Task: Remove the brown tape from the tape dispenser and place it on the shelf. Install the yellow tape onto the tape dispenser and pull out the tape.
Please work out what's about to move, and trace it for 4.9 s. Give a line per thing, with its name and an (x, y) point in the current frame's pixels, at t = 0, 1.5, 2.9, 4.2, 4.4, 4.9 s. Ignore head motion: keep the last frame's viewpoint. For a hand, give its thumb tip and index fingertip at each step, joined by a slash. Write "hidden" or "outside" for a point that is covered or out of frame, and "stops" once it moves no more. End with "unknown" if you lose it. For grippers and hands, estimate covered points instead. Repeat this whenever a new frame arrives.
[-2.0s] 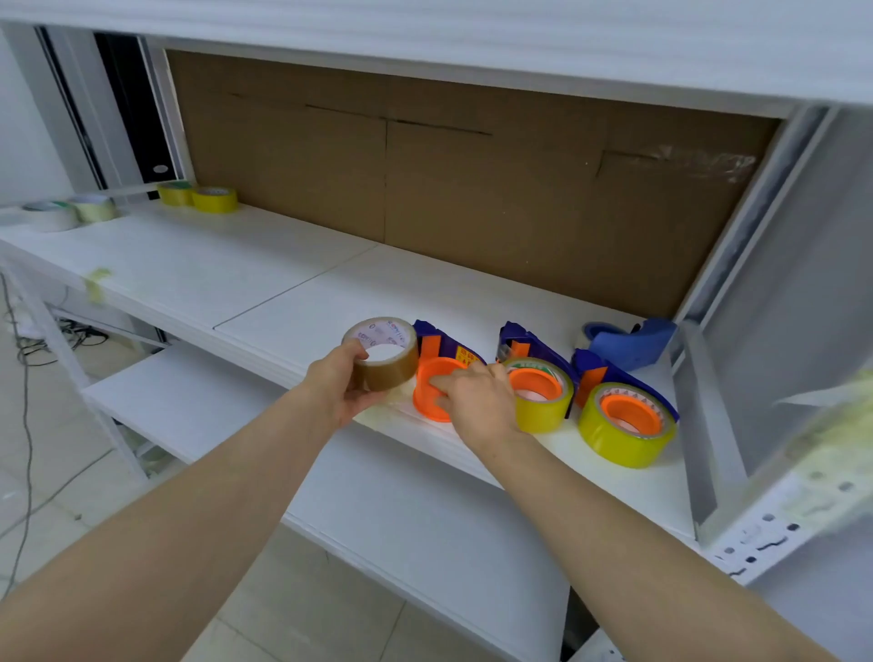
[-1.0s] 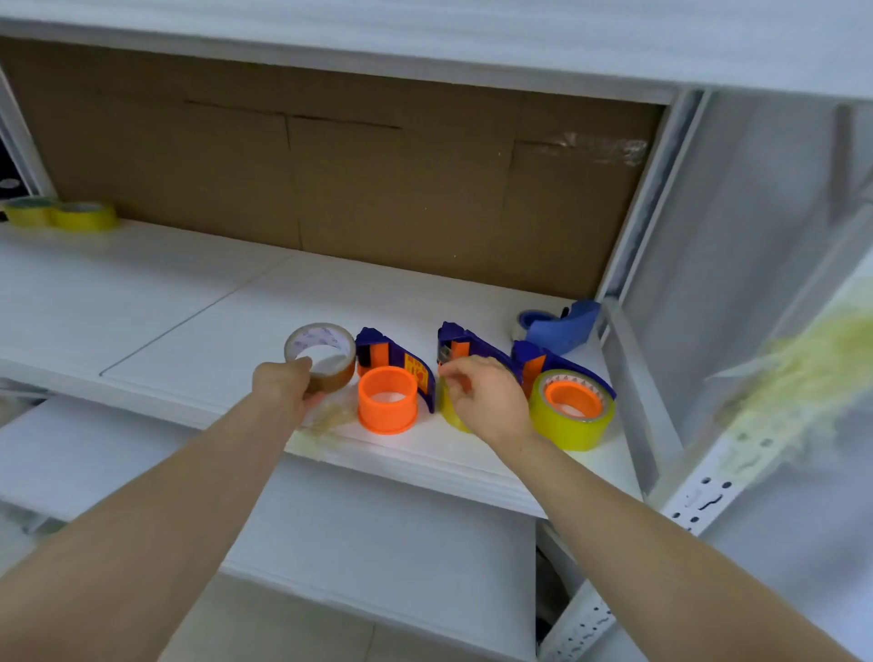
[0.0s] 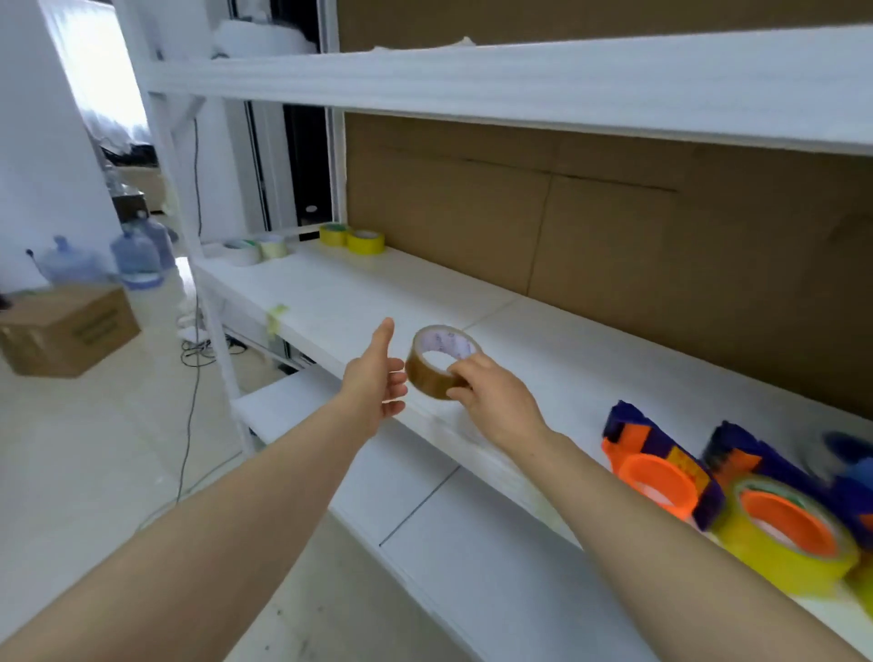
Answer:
brown tape roll: (442, 360) (263, 266) (276, 261) stops
orange and navy tape dispenser: (659, 468) (659, 468) (659, 468) (662, 481) (707, 526) (660, 479)
yellow tape roll with white core: (366, 242) (366, 242) (366, 238) (550, 451) (697, 521) (777, 450)
left hand: (398, 323)/(410, 366) (231, 227)/(229, 236) (360, 249)/(371, 234) (541, 388)/(529, 390) (647, 490)/(654, 448) (649, 510)/(685, 452)
right hand: (450, 383)/(446, 376) (260, 248)/(269, 241) (352, 238)/(358, 239) (528, 452)/(569, 457) (703, 520)/(722, 512) (807, 438)/(820, 446)

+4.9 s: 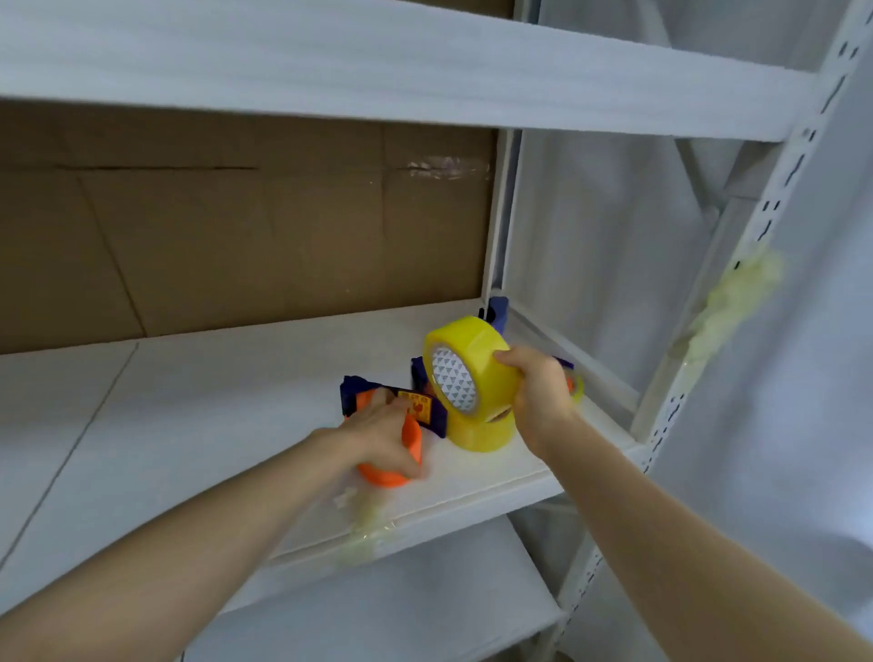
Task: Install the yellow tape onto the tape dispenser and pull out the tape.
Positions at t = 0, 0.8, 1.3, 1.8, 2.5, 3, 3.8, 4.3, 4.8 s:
orange and navy tape dispenser: (393, 427) (385, 465) (375, 423) (366, 432) (408, 376) (389, 383) (416, 452) (416, 452) (428, 452)
yellow tape roll with white core: (471, 369) (391, 415) (384, 448) (378, 458) (409, 436) (404, 436) (406, 431) (406, 436) (410, 442)
left hand: (423, 471)/(409, 403) (403, 477)/(315, 420) (341, 429)/(356, 440) (362, 454)/(352, 470) (430, 421)/(429, 409) (395, 420)/(402, 404) (397, 421)/(398, 413) (388, 407)/(387, 415) (389, 422)/(401, 419)
right hand: (484, 351)/(485, 349) (401, 426)/(377, 395) (401, 467)/(369, 441) (387, 428)/(383, 405) (414, 421)/(394, 390) (412, 462)/(393, 431) (413, 403)/(410, 421) (409, 435)/(407, 416) (401, 433)/(389, 400)

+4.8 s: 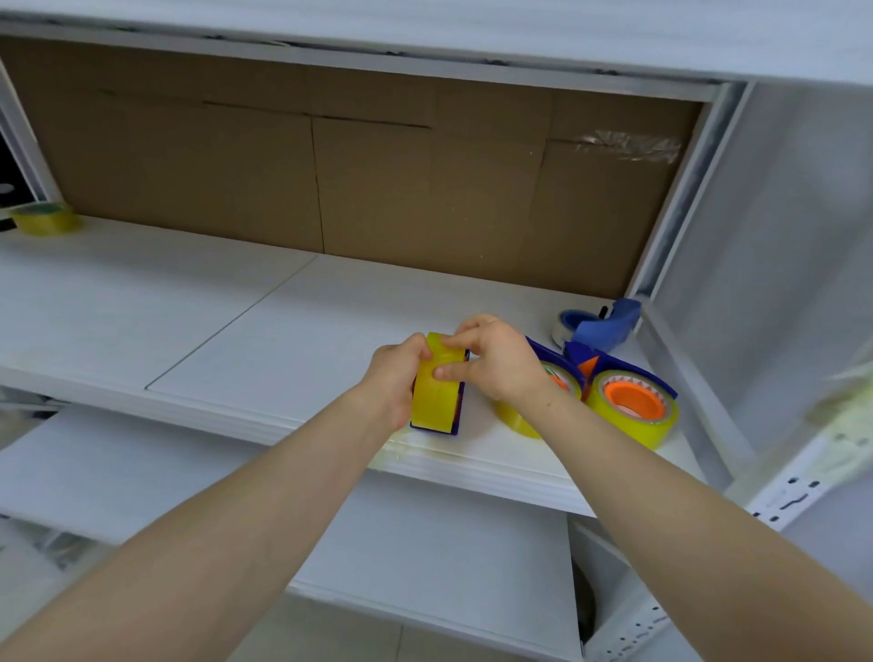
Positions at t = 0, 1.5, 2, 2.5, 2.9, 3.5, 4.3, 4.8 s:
orange and navy tape dispenser: (447, 396) (454, 386) (448, 356) (461, 371) (464, 376) (454, 358) (463, 350) (470, 353)
yellow tape roll with white core: (438, 382) (442, 379) (451, 373) (450, 373) (445, 382) (440, 385) (455, 402) (462, 401)
left hand: (427, 357)/(437, 359) (455, 344)/(457, 350) (458, 363)/(461, 344) (453, 339)/(457, 350) (452, 347)/(442, 367) (450, 364)/(426, 379) (483, 353)/(447, 393) (478, 374)/(465, 391)
right hand: (431, 369)/(439, 341) (441, 342)/(448, 335) (467, 334)/(475, 332) (459, 327)/(461, 314) (459, 329)/(467, 333) (479, 334)/(484, 345) (475, 340)/(486, 343) (503, 331)/(509, 333)

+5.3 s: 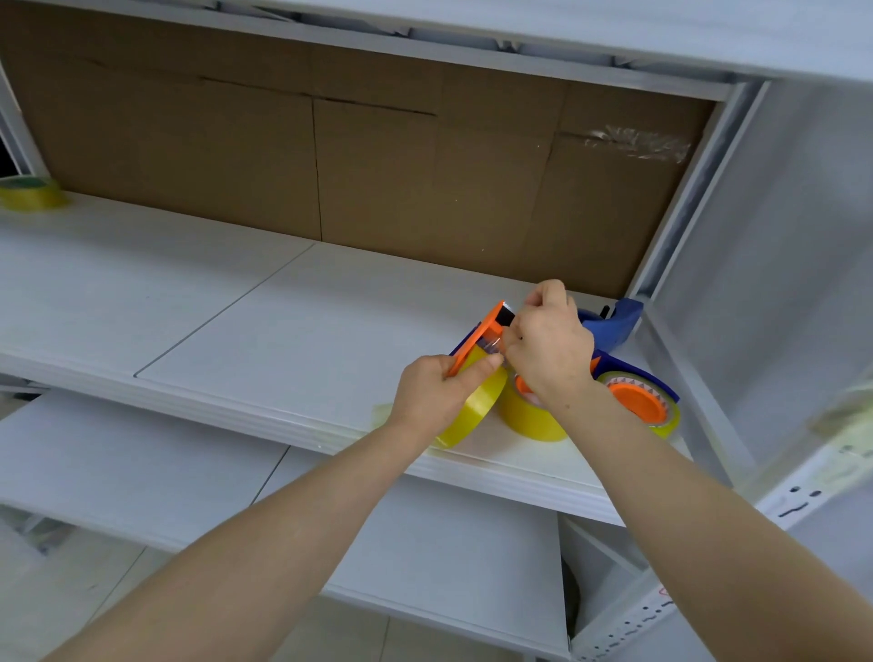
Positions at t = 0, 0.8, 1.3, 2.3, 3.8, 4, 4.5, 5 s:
orange and navy tape dispenser: (477, 348) (485, 345) (492, 347) (492, 341) (461, 338) (462, 337) (464, 335) (439, 310)
yellow tape roll with white core: (469, 396) (464, 390) (471, 392) (463, 386) (442, 381) (442, 381) (444, 381) (439, 345)
left hand: (496, 356)/(455, 389) (490, 363)/(480, 381) (502, 366)/(488, 384) (481, 353)/(474, 383) (441, 335)/(445, 367) (441, 335)/(443, 367) (443, 331)/(446, 366) (408, 301)/(445, 310)
right hand: (518, 323)/(524, 327) (504, 307)/(524, 315) (526, 327)/(528, 324) (550, 294)/(545, 293) (473, 283)/(461, 300) (473, 287)/(462, 299) (493, 270)/(474, 298) (445, 351)/(468, 327)

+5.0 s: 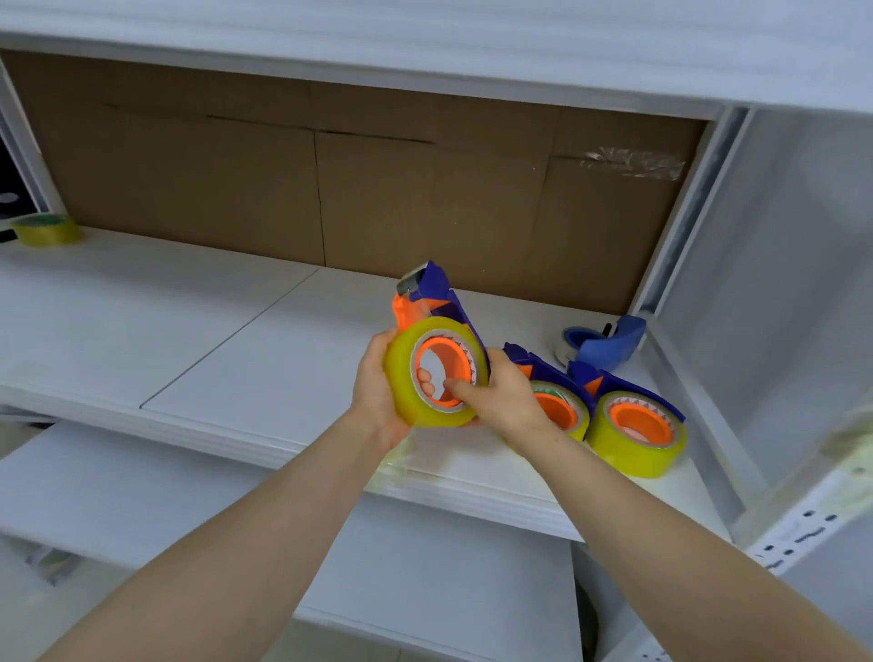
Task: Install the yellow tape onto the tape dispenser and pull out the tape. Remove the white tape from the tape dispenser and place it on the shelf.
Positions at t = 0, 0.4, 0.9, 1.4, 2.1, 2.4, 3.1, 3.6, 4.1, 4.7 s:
orange and navy tape dispenser: (436, 336) (447, 329) (430, 326) (426, 316) (481, 333) (489, 340) (492, 328) stops
yellow tape roll with white core: (436, 371) (449, 358) (436, 350) (439, 323) (501, 331) stops
blue tape dispenser: (606, 344) (606, 344) (606, 344) (606, 344) (606, 344) (607, 323) (578, 271) (421, 316) (370, 342) (376, 330)
white tape roll: (573, 347) (573, 347) (573, 347) (573, 347) (573, 347) (575, 342) (556, 274) (407, 325) (373, 354) (377, 349)
left hand: (405, 328)/(442, 336) (425, 313)/(434, 343) (425, 341)/(412, 352) (431, 313)/(419, 319) (493, 319)/(472, 329) (487, 304)/(482, 314) (446, 300)/(442, 310) (401, 301)/(423, 307) (373, 359)/(382, 342) (378, 361)/(384, 338)
right hand: (443, 377)/(466, 351) (471, 354)/(486, 337) (451, 341)/(474, 340) (582, 329)/(569, 319) (630, 346)/(622, 348) (582, 348)/(594, 339) (553, 283)/(561, 292) (412, 360)/(422, 352) (401, 391)/(400, 358) (418, 337)/(418, 335)

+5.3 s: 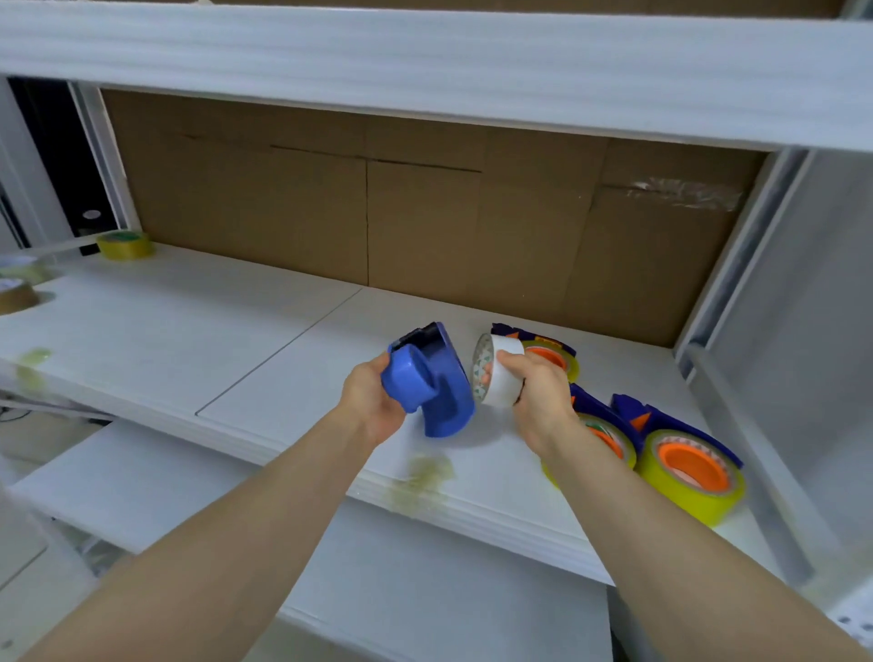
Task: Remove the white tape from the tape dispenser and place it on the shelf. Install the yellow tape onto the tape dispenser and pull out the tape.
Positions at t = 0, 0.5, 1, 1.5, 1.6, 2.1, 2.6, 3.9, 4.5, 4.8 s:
white tape roll: (496, 370) (510, 376) (426, 332) (188, 306) (124, 302) (51, 261) (35, 270) (32, 267) hidden hidden
yellow tape roll with green core: (124, 244) (124, 244) (124, 244) (124, 244) (124, 244) (124, 244) (124, 244) (124, 222) (310, 316) (440, 399)
left hand: (392, 357)/(410, 352) (422, 378)/(403, 393) (353, 366)/(356, 393) (111, 324)/(98, 336) (41, 318)/(31, 334) outside outside (78, 213)/(77, 216) (280, 300)/(264, 303) (386, 339)/(380, 340)
right hand: (489, 351)/(498, 355) (515, 370)/(522, 368) (425, 350)/(416, 337) (189, 314)/(183, 295) (122, 311)/(114, 295) (59, 270)/(46, 267) (51, 275)/(50, 282) (110, 239)/(98, 229) (274, 340)/(306, 315) (407, 418)/(449, 388)

